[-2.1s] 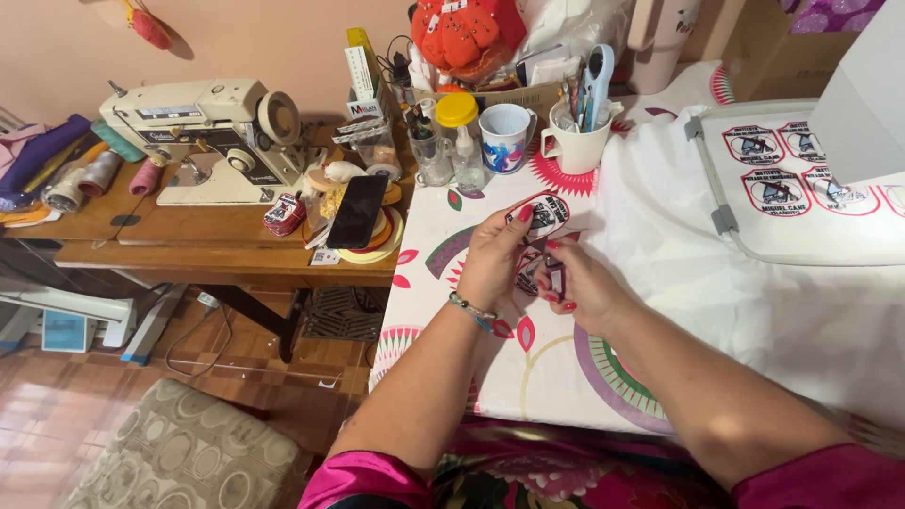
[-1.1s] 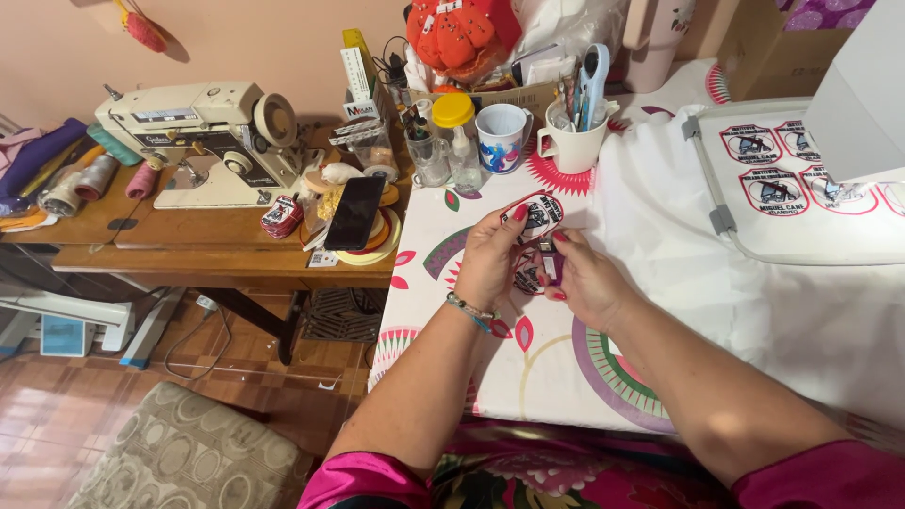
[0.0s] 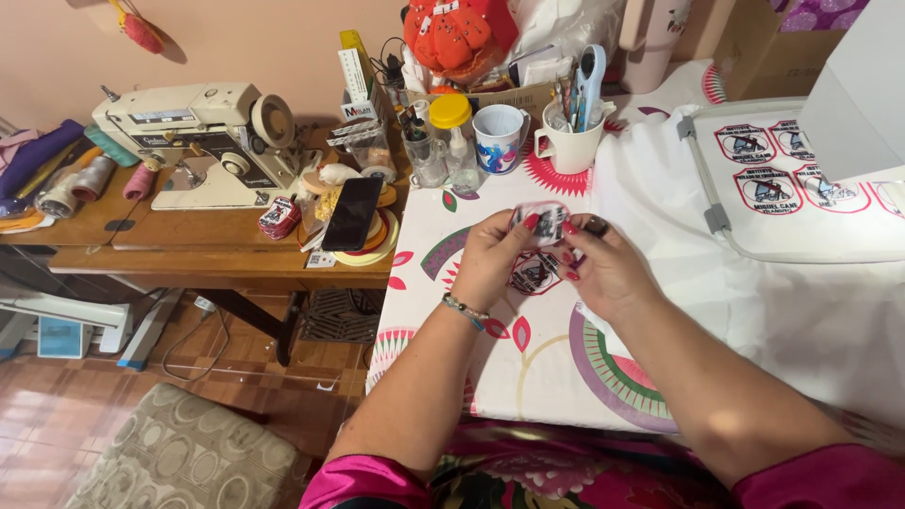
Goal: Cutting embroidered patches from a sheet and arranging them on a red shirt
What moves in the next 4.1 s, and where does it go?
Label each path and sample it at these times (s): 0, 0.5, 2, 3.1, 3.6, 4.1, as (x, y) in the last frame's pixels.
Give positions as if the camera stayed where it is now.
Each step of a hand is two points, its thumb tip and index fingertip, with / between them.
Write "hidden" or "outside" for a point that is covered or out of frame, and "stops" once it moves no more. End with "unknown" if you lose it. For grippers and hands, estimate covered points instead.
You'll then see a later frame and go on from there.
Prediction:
small purple lighter: (591, 232) (547, 276) (559, 258) (561, 254) hidden hidden
left hand: (537, 223)/(539, 231) (527, 213)/(533, 217) (524, 216)/(528, 219) (527, 226)/(532, 211) (528, 231)/(536, 217) (532, 232)/(537, 220)
right hand: (560, 230)/(569, 225) (544, 241)/(536, 253) (560, 238)/(561, 235) (562, 240)/(565, 235) (559, 244)/(563, 238) (563, 232)/(563, 230)

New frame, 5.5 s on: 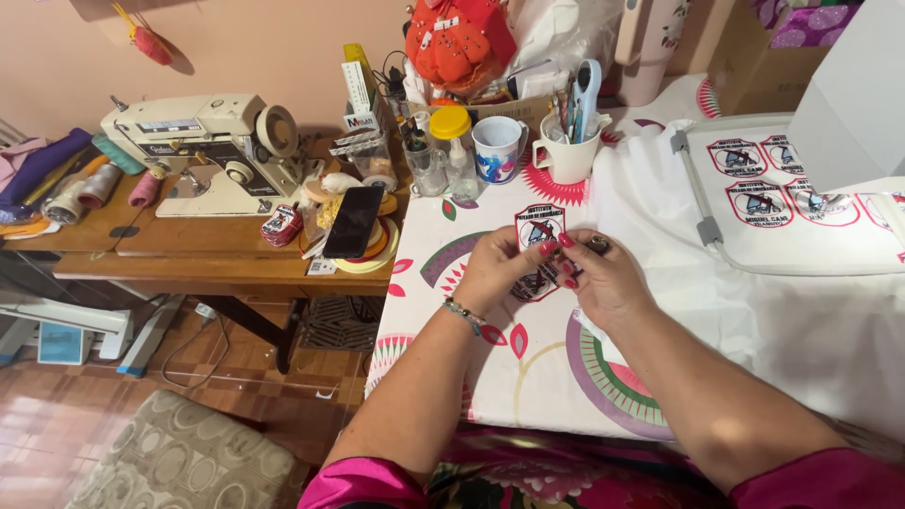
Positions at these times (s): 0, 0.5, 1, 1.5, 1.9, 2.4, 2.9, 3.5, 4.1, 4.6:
shield-shaped embroidered patch: (540, 229) (540, 267) (543, 274) (447, 216) (447, 214) (443, 215) (268, 210) stops
small pile of embroidered patches: (533, 283) (525, 286) (543, 292) (449, 223) (448, 220) (443, 221) (269, 213) hidden hidden hidden
small purple lighter: (597, 246) (576, 257) (560, 280) (560, 277) (564, 272) (549, 287) (530, 314) (534, 312) (501, 313) (607, 447)
left hand: (558, 250)/(549, 249) (531, 255)/(516, 262) (545, 288)/(520, 266) (438, 219)/(425, 206) (452, 221)/(423, 198) (450, 221)/(425, 216) (246, 219)/(249, 208) (247, 215)/(247, 209) (377, 497)/(382, 474) (392, 477)/(404, 465)
right hand: (558, 235)/(563, 239) (556, 267)/(560, 259) (554, 296)/(563, 272) (534, 277)/(545, 277) (535, 269)/(544, 280) (531, 298)/(533, 278) (519, 328)/(511, 306) (519, 325)/(514, 306) (506, 327)/(497, 313) (607, 458)/(583, 428)

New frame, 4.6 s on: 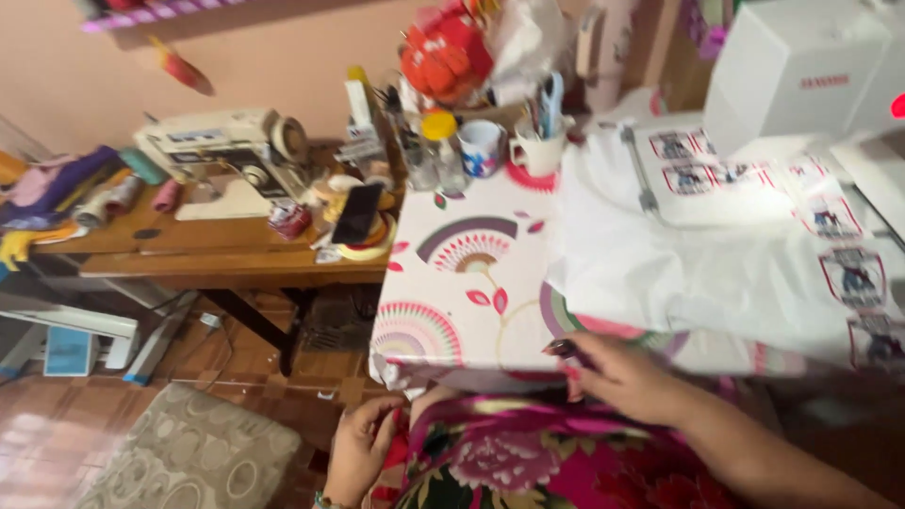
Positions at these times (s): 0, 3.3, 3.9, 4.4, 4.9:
red polo shirt with gray collar: hidden (348, 448) (265, 352) (466, 362) (470, 366)
left hand: (395, 412)/(405, 404) (323, 457)/(323, 449) (161, 277)/(165, 248) (493, 450)/(440, 329) (270, 373)/(277, 355)

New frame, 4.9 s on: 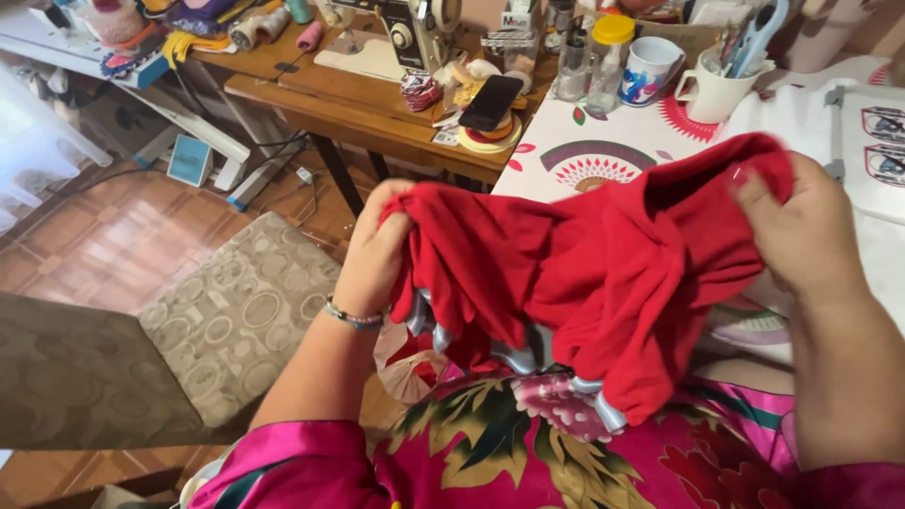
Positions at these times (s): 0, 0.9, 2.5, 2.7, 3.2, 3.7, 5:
red polo shirt with gray collar: (594, 276) (541, 215) (616, 203) (541, 239) (572, 247) (618, 263) (604, 263)
left hand: (411, 211)/(421, 197) (415, 78)/(433, 73) (318, 21)/(316, 22) (272, 83)/(272, 87) (419, 96)/(417, 93) (542, 177)/(522, 152) (618, 220)/(623, 188)
right hand: (740, 175)/(746, 167) (691, 150)/(694, 141) unknown

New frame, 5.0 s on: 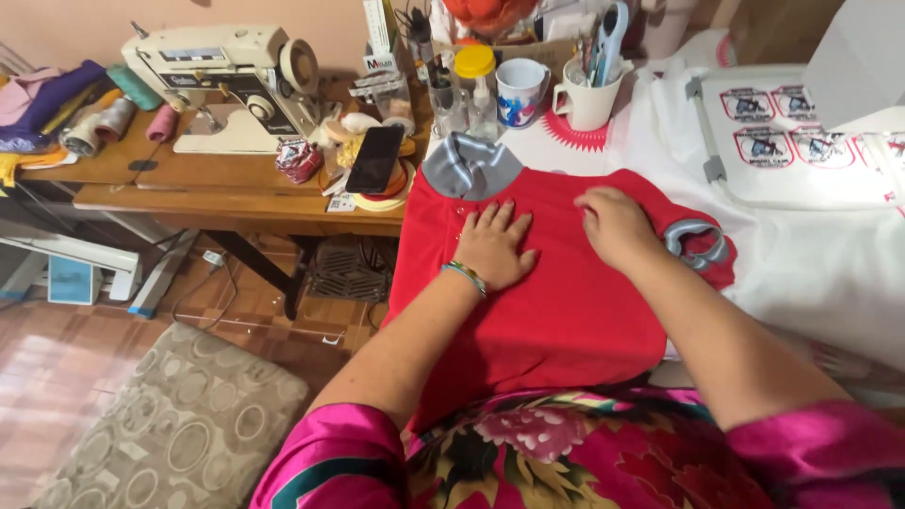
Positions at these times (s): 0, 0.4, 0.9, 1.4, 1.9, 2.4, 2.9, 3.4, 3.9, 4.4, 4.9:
shield-shaped embroidered patch: (294, 153) (294, 153) (294, 153) (294, 153) (294, 153) (290, 139) (287, 128) (286, 135) (455, 97) (550, 131) (525, 124)
thick stack of embroidered patches: (298, 161) (298, 161) (298, 161) (298, 161) (298, 161) (298, 161) (299, 141) (295, 147) (462, 119) (558, 141) (560, 145)
red polo shirt with gray collar: (537, 283) (527, 264) (519, 271) (538, 267) stops
left hand: (535, 253)/(531, 216) (627, 333)/(635, 292) (598, 307)/(609, 296) (527, 220)/(514, 188) (516, 209)/(494, 175) (298, 135)/(287, 131) (294, 146)/(287, 136) (303, 156)/(282, 140) (459, 138)/(444, 96) (557, 161)/(549, 121) (525, 137)/(532, 124)
right hand: (583, 213)/(575, 199) (579, 197)/(562, 183) (551, 201)/(555, 180) (552, 197)/(557, 175) (534, 201)/(538, 173) (534, 204)/(540, 172) (532, 202)/(539, 169) (532, 203)/(537, 174) (550, 156)/(545, 150) (570, 143)/(576, 121) (571, 135)/(585, 120)

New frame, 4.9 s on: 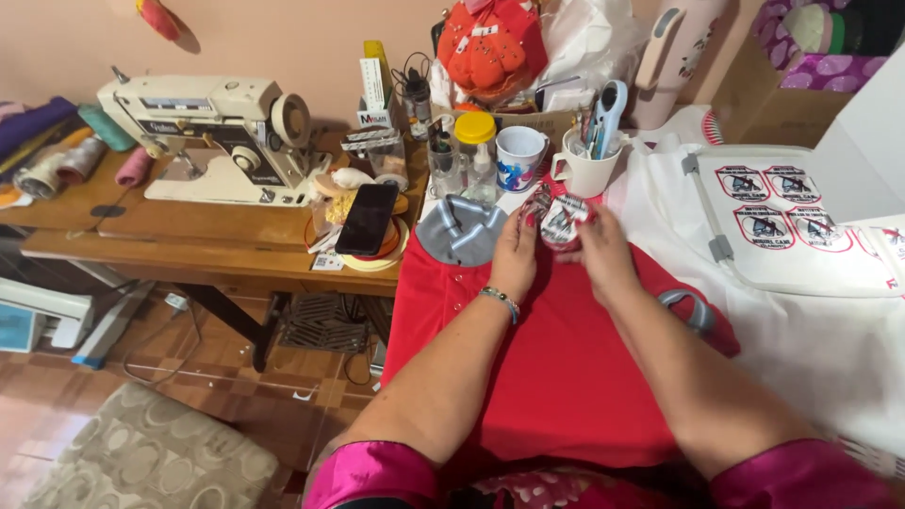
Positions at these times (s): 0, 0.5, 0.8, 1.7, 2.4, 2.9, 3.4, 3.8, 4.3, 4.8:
shield-shaped embroidered patch: (534, 208) (535, 208) (540, 217) (574, 209) (560, 228) (557, 229) (603, 82) (592, 110) (593, 109) (578, 124)
thick stack of embroidered patches: (564, 223) (599, 108) (597, 127) (590, 131) stops
left hand: (531, 216)/(537, 203) (530, 220)/(535, 212) (532, 228)/(533, 211) (549, 248)/(563, 208) (545, 233)/(545, 227) (540, 223)/(543, 222) (547, 243)/(551, 225) (553, 245)/(558, 230) stops
right hand: (578, 216)/(589, 200) (613, 106)/(629, 86) (612, 121)/(625, 104) (556, 221)/(557, 213) (569, 221)/(582, 206) (565, 223)/(574, 220) (625, 92)/(630, 78) (608, 108)/(612, 97) (609, 102)/(614, 90) (597, 118)/(592, 111)

